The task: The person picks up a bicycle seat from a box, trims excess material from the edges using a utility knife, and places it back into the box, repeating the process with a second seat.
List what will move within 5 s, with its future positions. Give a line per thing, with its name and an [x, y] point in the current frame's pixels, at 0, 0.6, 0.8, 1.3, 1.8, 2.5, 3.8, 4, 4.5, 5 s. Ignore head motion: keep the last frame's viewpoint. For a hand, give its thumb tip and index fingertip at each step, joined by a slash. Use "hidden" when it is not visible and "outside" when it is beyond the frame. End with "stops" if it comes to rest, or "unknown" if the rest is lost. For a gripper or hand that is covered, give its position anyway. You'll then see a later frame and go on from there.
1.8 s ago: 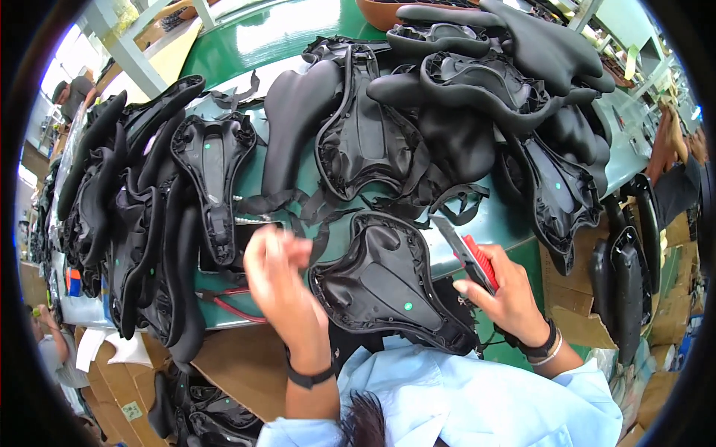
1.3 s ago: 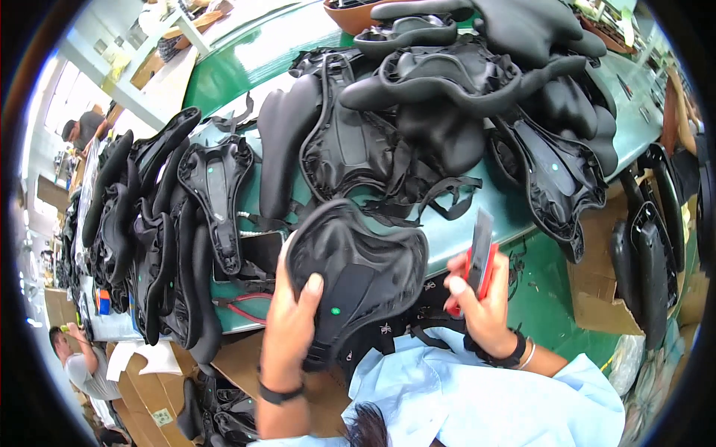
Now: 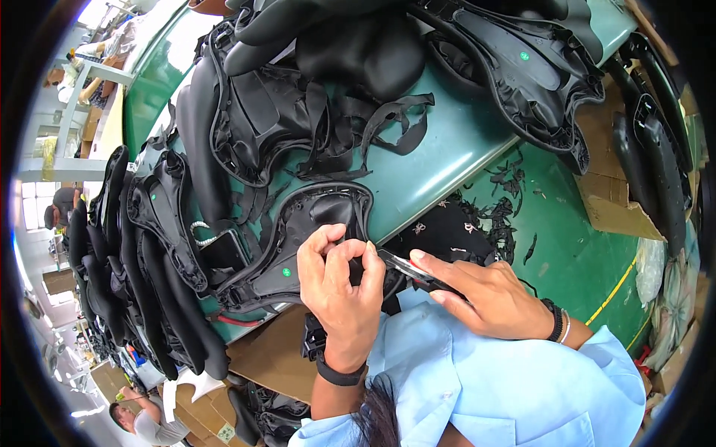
red utility knife: [416, 272] [419, 237] [359, 229] [383, 206] [409, 257] [417, 281] [418, 150] [400, 167] [399, 164] [406, 169]
black bicycle seat with green sticker: [304, 251] [329, 258] [289, 256] [294, 253] [296, 255] [316, 257] [316, 257] hidden hidden hidden
black bicycle seat: [199, 134] [199, 134] [199, 134] [199, 134] [199, 134] [199, 134] [199, 134] [199, 134] [198, 115] [178, 229]
left hand: [366, 249]/[360, 247] [327, 247]/[326, 250] [351, 258]/[340, 253] [369, 253]/[363, 240] [364, 249]/[358, 240] [287, 242]/[293, 243] outside/[272, 437] [235, 418]/[240, 410] [223, 154]/[183, 150] [240, 214]/[237, 187]
right hand: [441, 298]/[419, 249] [414, 283]/[424, 208] [391, 261]/[372, 198] [397, 255]/[385, 183] [425, 280]/[401, 229] [432, 299]/[411, 241] [405, 173]/[399, 130] [391, 193]/[386, 150] [383, 185]/[382, 163] [393, 197]/[391, 164]

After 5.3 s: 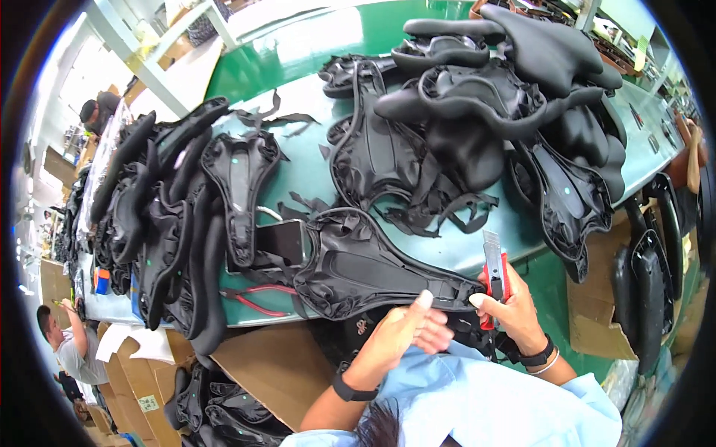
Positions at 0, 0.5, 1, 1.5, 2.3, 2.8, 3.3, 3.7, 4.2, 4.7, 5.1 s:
red utility knife: [494, 279] [484, 268] [442, 262] [440, 280] [447, 337] [474, 252] [464, 275] [463, 279] [402, 263] [437, 239] [463, 254]
black bicycle seat: [375, 272] [392, 280] [389, 274] [383, 275] [363, 284] [398, 287] [371, 283] [372, 274] [370, 289] [384, 291] [391, 289]
left hand: [425, 298]/[441, 320] [389, 285]/[383, 275] [397, 266]/[387, 264] [405, 272]/[393, 271] [367, 310]/[354, 298] [390, 258]/[395, 243] [354, 267]/[348, 245] [358, 267]/[356, 238] [362, 287]/[343, 259] [417, 268]/[410, 265] [411, 272]/[403, 277]
right hand: [472, 298]/[481, 277] [478, 293]/[484, 258] [455, 279]/[445, 237] [464, 299]/[443, 262] [442, 348]/[440, 321] [466, 274]/[472, 249] [467, 292]/[459, 256] [473, 296]/[443, 275] [427, 280]/[418, 234] [445, 271]/[436, 220] [473, 273]/[447, 249]

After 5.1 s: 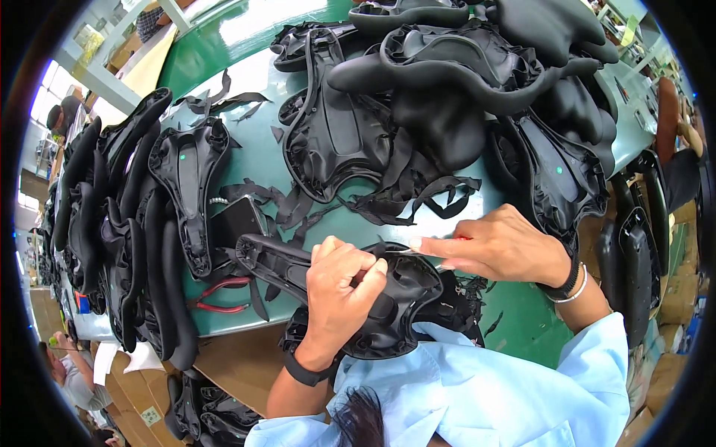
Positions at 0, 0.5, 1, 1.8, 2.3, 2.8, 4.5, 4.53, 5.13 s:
red utility knife: [439, 245] [454, 283] [446, 307] [423, 271] [419, 310] [381, 279] [421, 279] [419, 279] [407, 291]
black bicycle seat: [358, 291] [371, 298] [364, 296] [324, 305] [333, 318] [323, 319] [373, 284] [368, 289] outside
black strip of seat cover material: [364, 274] [346, 267] [304, 223] hidden hidden hidden hidden hidden hidden
left hand: [380, 268]/[371, 275] [360, 260]/[353, 264] [323, 230]/[314, 222] [312, 304]/[290, 276] [326, 321]/[293, 294] [313, 322]/[288, 295] [413, 355]/[401, 342] [406, 351]/[394, 333] [257, 409]/[259, 403]
right hand: [451, 265]/[419, 241] [470, 307]/[456, 269] [447, 324]/[453, 273] [440, 290]/[424, 255] [425, 341]/[427, 290] [388, 308]/[369, 263] [405, 298]/[402, 260] [410, 302]/[408, 266] [397, 312]/[395, 275]

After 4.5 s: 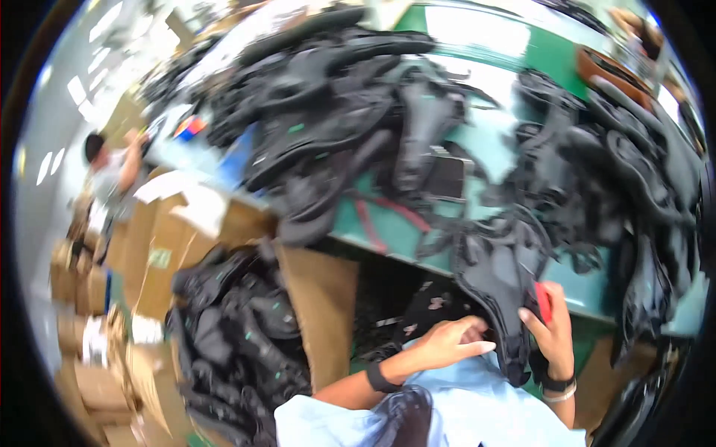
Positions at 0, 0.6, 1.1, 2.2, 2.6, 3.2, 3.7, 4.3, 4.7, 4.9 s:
red utility knife: [538, 299] [533, 300] [562, 276] [574, 322] [568, 279] [553, 339] [546, 320] [575, 288] [551, 299] [561, 295]
black bicycle seat: [503, 285] [240, 348] hidden hidden hidden hidden hidden hidden hidden hidden
black bicycle seat: [548, 162] [548, 162] [548, 162] [530, 260] [525, 259] [538, 256] [516, 250] [520, 281] [501, 267] [515, 261]
left hand: [490, 352]/[483, 336] [306, 327]/[312, 323] [529, 189]/[504, 161] [544, 252]/[538, 239] [538, 255]/[535, 252] [536, 241]/[533, 239] [496, 291]/[489, 281] [529, 249]/[537, 242] [502, 236]/[491, 215] [523, 239]/[510, 213]
right hand: [521, 314]/[536, 286] [516, 312]/[531, 284] [550, 280]/[558, 264] [555, 331]/[572, 313] [565, 301]/[580, 264] [545, 366]/[564, 326] [530, 333]/[546, 308] [562, 299]/[579, 279] [539, 312]/[558, 282] [533, 313]/[566, 271]

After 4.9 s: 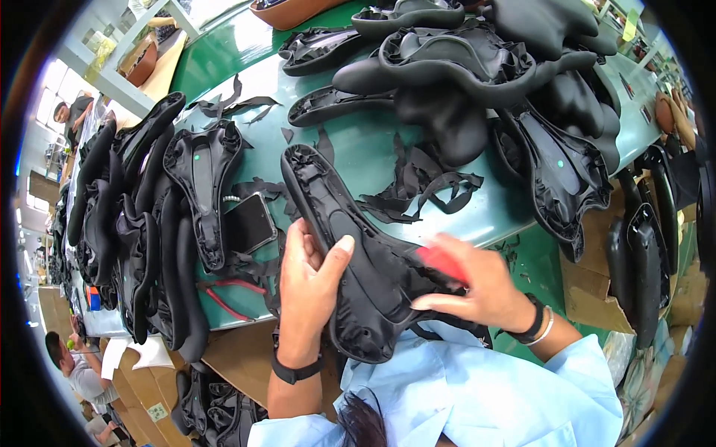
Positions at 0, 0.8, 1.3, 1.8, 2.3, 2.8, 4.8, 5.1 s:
red utility knife: [439, 261] [443, 278] [382, 249] [405, 223] [453, 252] [435, 254] [430, 277] [439, 304]
black bicycle seat: [358, 263] [344, 270] [345, 280] [363, 282] [370, 277] [371, 281] [348, 298] [350, 302]
left hand: [347, 240]/[326, 216] [329, 241]/[322, 223] [328, 261]/[309, 241] [408, 252]/[394, 246] [401, 243]/[382, 264] [395, 249]/[372, 272] [338, 295]/[322, 275] [343, 304]/[316, 283]
right hand: [418, 297]/[426, 236] [452, 304]/[424, 277] [406, 268]/[385, 220] [416, 258]/[407, 193] [474, 278]/[447, 242] [463, 273]/[437, 237] [435, 301]/[433, 252] [445, 329]/[443, 282]

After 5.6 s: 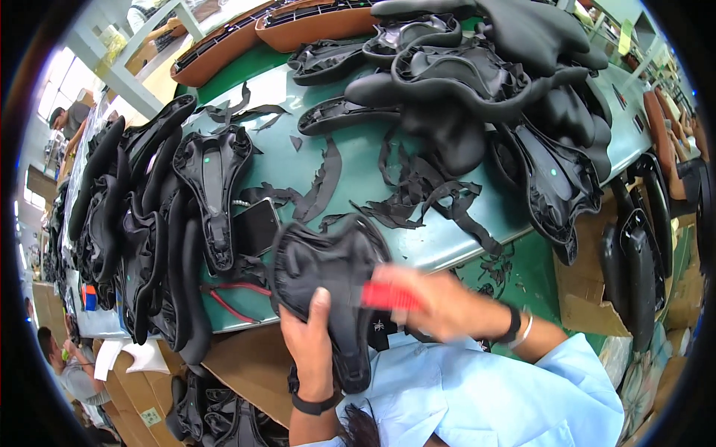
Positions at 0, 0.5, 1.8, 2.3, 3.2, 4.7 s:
red utility knife: [386, 296] [386, 187] [441, 277] [415, 281] [432, 231] [456, 218]
black bicycle seat: [332, 293] [391, 278] [371, 298] outside hidden hidden
left hand: [327, 294]/[313, 277] [399, 262]/[379, 249] [419, 325]/[407, 305] outside [292, 74]/[278, 88] [438, 25]/outside
right hand: [404, 299]/[385, 255] [387, 229]/[383, 190] [428, 302]/[424, 266] [401, 303]/[396, 268] [419, 253]/[422, 228] [447, 240]/[461, 222]

